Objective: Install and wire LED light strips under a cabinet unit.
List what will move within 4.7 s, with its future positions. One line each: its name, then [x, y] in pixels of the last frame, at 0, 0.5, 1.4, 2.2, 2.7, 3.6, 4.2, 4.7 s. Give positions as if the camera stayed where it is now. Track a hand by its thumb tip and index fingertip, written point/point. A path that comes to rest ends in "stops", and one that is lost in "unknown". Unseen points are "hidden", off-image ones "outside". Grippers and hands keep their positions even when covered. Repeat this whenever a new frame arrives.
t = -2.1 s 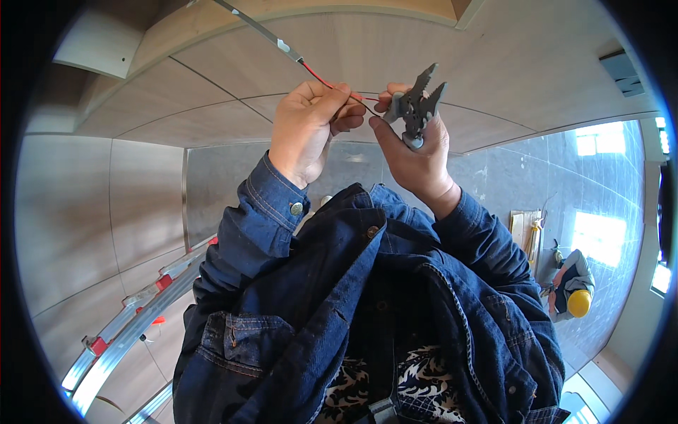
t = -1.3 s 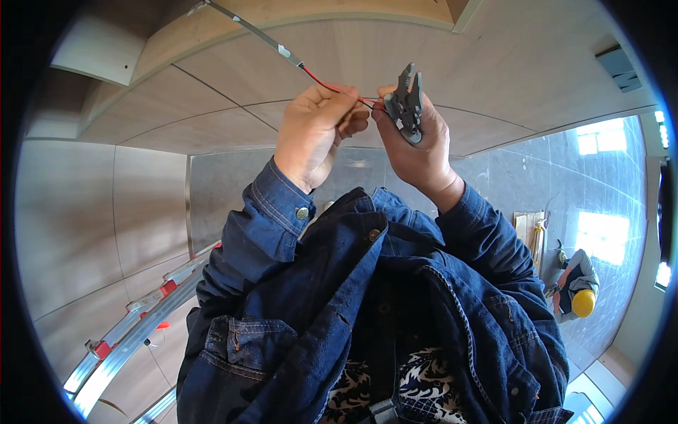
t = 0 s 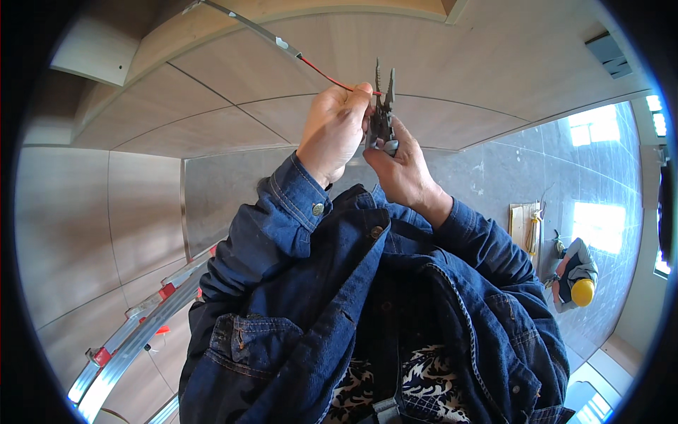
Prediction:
grey wire stripper pliers: [381, 119] [378, 116] [400, 78] [386, 116] [379, 118] [372, 115] stops
left hand: [368, 90]/[370, 101] [362, 88]/[367, 100] [357, 91]/[362, 102] [343, 84]/[349, 88] [349, 78]/[352, 80] [351, 75]/[355, 77] [348, 74]/[353, 76] [339, 66]/[355, 68]
right hand: [375, 155]/[366, 130] [370, 149]/[358, 131] [375, 93]/[378, 75] [369, 133]/[366, 115] [363, 142]/[359, 124] [359, 141]/[356, 126] [359, 141]/[356, 132] [360, 141]/[354, 135]

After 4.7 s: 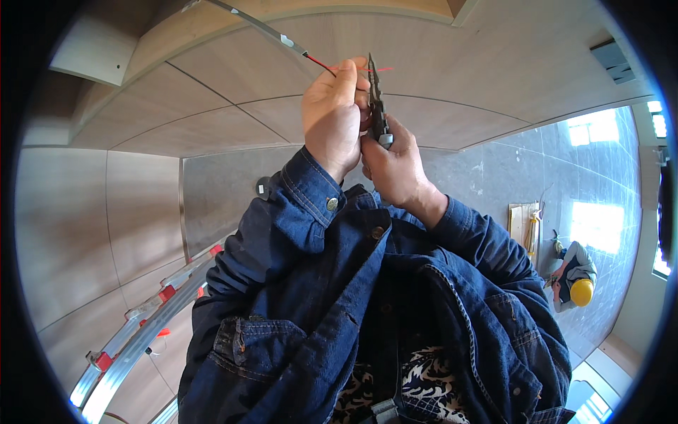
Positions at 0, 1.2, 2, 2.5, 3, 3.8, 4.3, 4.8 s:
left hand: [348, 66]/[364, 68] [343, 62]/[361, 69] [340, 55]/[357, 58] [355, 67]/[360, 67] [357, 68]/[363, 72] [358, 67]/[364, 70] [340, 55]/[362, 61] [341, 55]/[362, 65]

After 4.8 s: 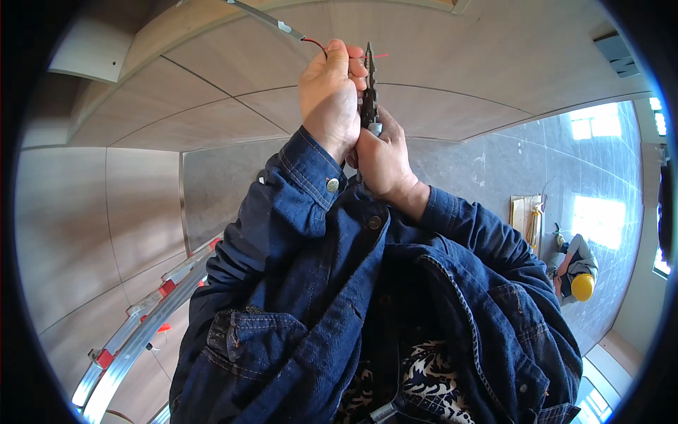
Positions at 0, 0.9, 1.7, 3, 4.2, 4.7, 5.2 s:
LED light strip with red and black wires: [263, 16] [262, 15] [262, 15] [254, 21] [248, 25] stops
grey wire stripper pliers: [370, 104] [391, 107] [389, 87] [379, 107] [382, 97] [401, 90] [389, 94]
left hand: [335, 43]/[357, 52] [340, 60]/[349, 59] [337, 76]/[339, 72] [347, 55]/[349, 51] [344, 55]/[347, 53] [340, 55]/[339, 53] [341, 55]/[340, 50]
right hand: [359, 134]/[348, 118] [373, 128]/[371, 103] [356, 109]/[367, 82] [360, 132]/[354, 116] [377, 124]/[387, 101] [398, 111]/[408, 83] unknown

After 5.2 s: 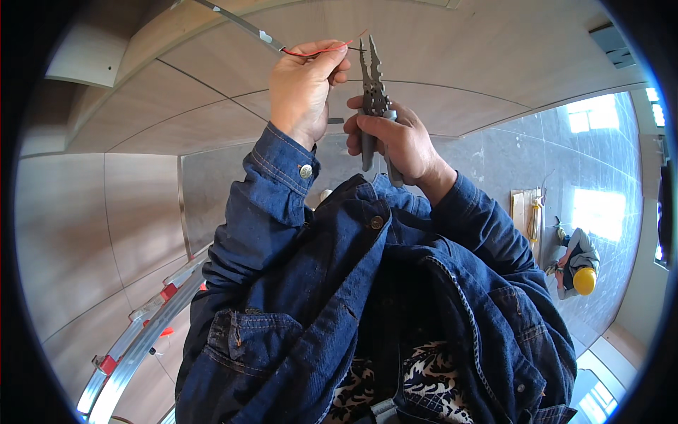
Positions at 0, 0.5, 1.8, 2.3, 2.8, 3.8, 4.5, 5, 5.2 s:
grey wire stripper pliers: [387, 89] [374, 95] [365, 89] [364, 87] [362, 87] [361, 103] [367, 104] [383, 99] [391, 94]

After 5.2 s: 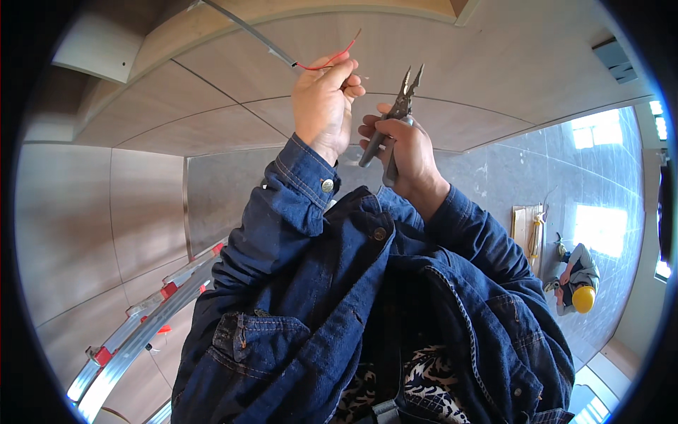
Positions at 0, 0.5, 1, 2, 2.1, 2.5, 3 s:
LED light strip with red and black wires: [254, 34] [248, 35] [250, 33] [234, 22] [232, 19] [218, 19] [226, 39]
grey wire stripper pliers: [399, 109] [404, 113] [410, 110] [408, 102] [404, 100] [403, 64] outside
left hand: [344, 62]/[345, 56] [342, 77]/[341, 62] [335, 87]/[338, 67] [259, 34]/[268, 33] [263, 30]/[270, 29] [255, 32]/[258, 35] [264, 74]/[265, 77]
right hand: [383, 125]/[379, 111] [389, 129]/[382, 114] [399, 125]/[388, 107] [399, 119]/[385, 101] [395, 118]/[383, 99] [398, 85]/[387, 61] outside

